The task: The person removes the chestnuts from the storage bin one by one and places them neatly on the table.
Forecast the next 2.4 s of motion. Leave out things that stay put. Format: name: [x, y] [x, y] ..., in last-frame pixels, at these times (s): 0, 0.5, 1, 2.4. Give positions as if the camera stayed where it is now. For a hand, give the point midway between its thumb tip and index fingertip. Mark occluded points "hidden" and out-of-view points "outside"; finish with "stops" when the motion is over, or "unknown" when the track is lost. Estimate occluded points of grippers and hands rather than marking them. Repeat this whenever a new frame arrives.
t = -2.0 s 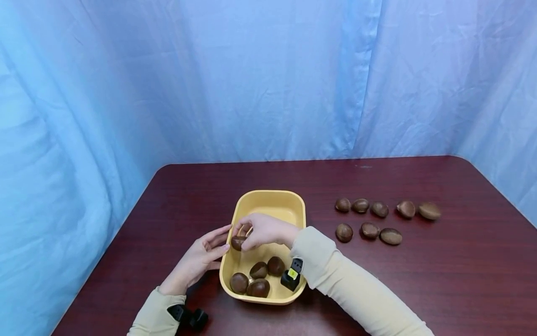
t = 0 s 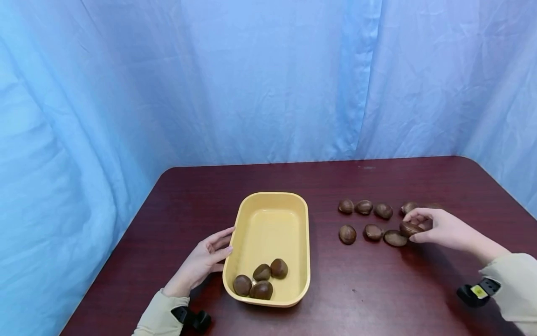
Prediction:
brown chestnut: [411, 229] [424, 233] [423, 236] [426, 245]
right hand: [406, 229] [419, 234] [420, 237] unknown

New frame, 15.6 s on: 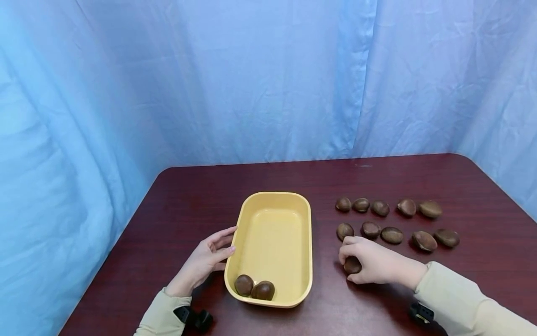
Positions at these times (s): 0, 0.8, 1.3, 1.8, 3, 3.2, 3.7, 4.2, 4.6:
right hand: [350, 271] [350, 275] [350, 273] [339, 256] [256, 279] [255, 284] [257, 291] [259, 297] unknown

